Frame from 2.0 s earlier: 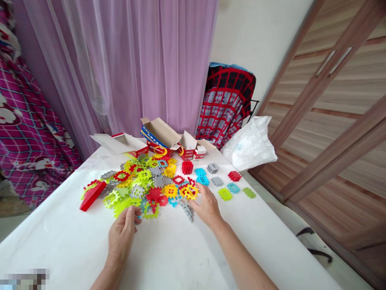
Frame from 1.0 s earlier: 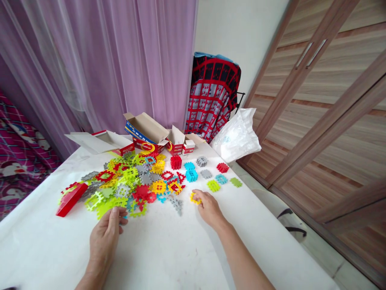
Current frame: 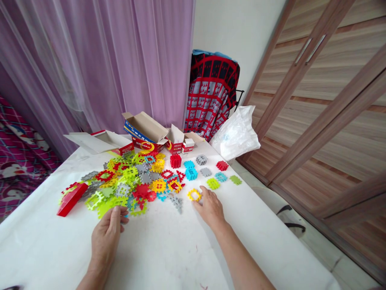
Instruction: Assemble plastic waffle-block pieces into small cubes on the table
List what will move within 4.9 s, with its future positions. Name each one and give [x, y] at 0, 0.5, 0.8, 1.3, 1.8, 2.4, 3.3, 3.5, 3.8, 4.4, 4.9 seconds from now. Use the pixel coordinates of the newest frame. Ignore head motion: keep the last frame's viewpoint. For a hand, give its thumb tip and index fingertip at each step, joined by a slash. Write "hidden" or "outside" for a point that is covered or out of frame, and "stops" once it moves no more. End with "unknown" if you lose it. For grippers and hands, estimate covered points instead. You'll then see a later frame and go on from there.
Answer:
yellow square frame piece: [194, 195] [193, 194] [194, 193] [233, 191] [246, 191] [245, 190] [245, 192] [245, 193] [240, 193] [233, 192] [232, 191]
right hand: [197, 201]/[199, 187] [193, 196]/[199, 186] [194, 198]/[197, 185] [231, 195]/[240, 183] [245, 195]/[249, 183] [246, 195]/[249, 184] [245, 191]/[252, 188] [249, 197]/[247, 187] [241, 198]/[242, 189] [235, 197]/[236, 190] [234, 196]/[236, 187]

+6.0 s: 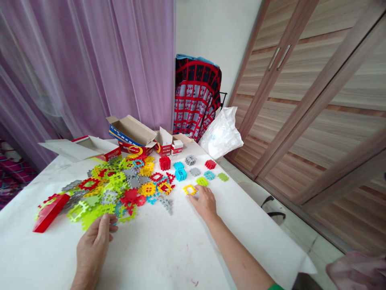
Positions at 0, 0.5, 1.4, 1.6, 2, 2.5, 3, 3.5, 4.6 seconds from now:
yellow square frame piece: [190, 190] [189, 191] [197, 192] [220, 188] stops
yellow square frame piece: [165, 188] [165, 188] [165, 188] [165, 188] [165, 188] [165, 188] [165, 188] [165, 188] [180, 194]
right hand: [191, 195]/[194, 189] [197, 193]/[194, 193] [202, 196]/[204, 185] [221, 192]/[224, 183] [221, 192]/[224, 184] [216, 192]/[213, 188] [173, 194]/[170, 187] [168, 193]/[168, 183] [188, 192]/[190, 184]

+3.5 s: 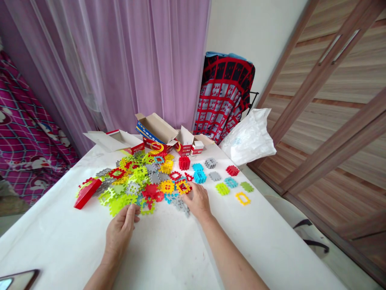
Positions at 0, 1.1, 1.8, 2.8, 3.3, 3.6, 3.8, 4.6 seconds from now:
yellow square frame piece: [183, 187] [199, 197] [201, 196] [243, 196] stops
right hand: [186, 193]/[187, 183] [207, 196]/[210, 187] [205, 203]/[208, 187] [246, 201]/[256, 190] stops

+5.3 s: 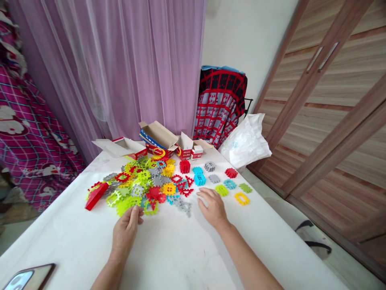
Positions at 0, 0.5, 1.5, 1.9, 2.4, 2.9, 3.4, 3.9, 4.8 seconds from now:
yellow window grid piece: [169, 189] [166, 189] [204, 196] [204, 199] [204, 200] [204, 200] [236, 190] [242, 196] [243, 196]
right hand: [201, 199]/[197, 194] [172, 192]/[169, 189] [211, 196]/[205, 190] [204, 199]/[209, 192] [209, 207]/[205, 193] [207, 208]/[209, 194] [236, 197]/[248, 186] [244, 200]/[256, 189] [244, 201]/[255, 190]

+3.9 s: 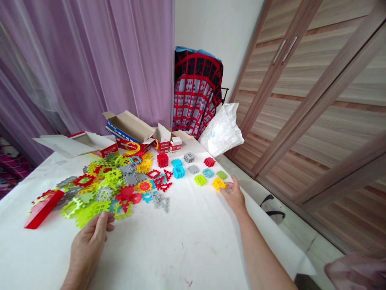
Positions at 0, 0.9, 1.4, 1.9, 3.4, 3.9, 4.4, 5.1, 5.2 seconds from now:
gray solid waffle piece: [134, 178] [134, 178] [134, 178] [134, 178] [134, 178] [134, 178] [134, 178] [149, 180] [170, 184]
right hand: [220, 187]/[230, 176] [220, 188]/[230, 176] [220, 189]/[228, 177] [219, 189]/[228, 177] [228, 186]/[229, 181] [197, 193]/[194, 185] [142, 187]/[131, 183] [148, 186]/[145, 172] [169, 190]/[166, 177]

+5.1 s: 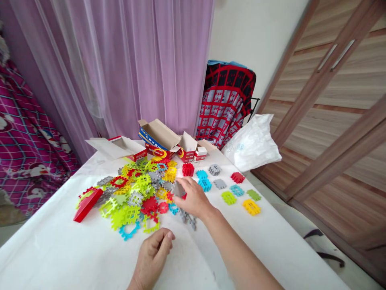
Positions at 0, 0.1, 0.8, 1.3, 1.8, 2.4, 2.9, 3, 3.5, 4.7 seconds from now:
gray solid waffle piece: [179, 190] [199, 197] [218, 210] [224, 178] [220, 181] stops
right hand: [178, 196]/[176, 181] [198, 203]/[195, 189] [224, 219]/[224, 203] [226, 183]/[231, 175] [223, 185]/[228, 178] [222, 186]/[227, 178] [221, 187]/[227, 179] [221, 187]/[227, 179] [221, 188]/[227, 179] [231, 182]/[228, 183]

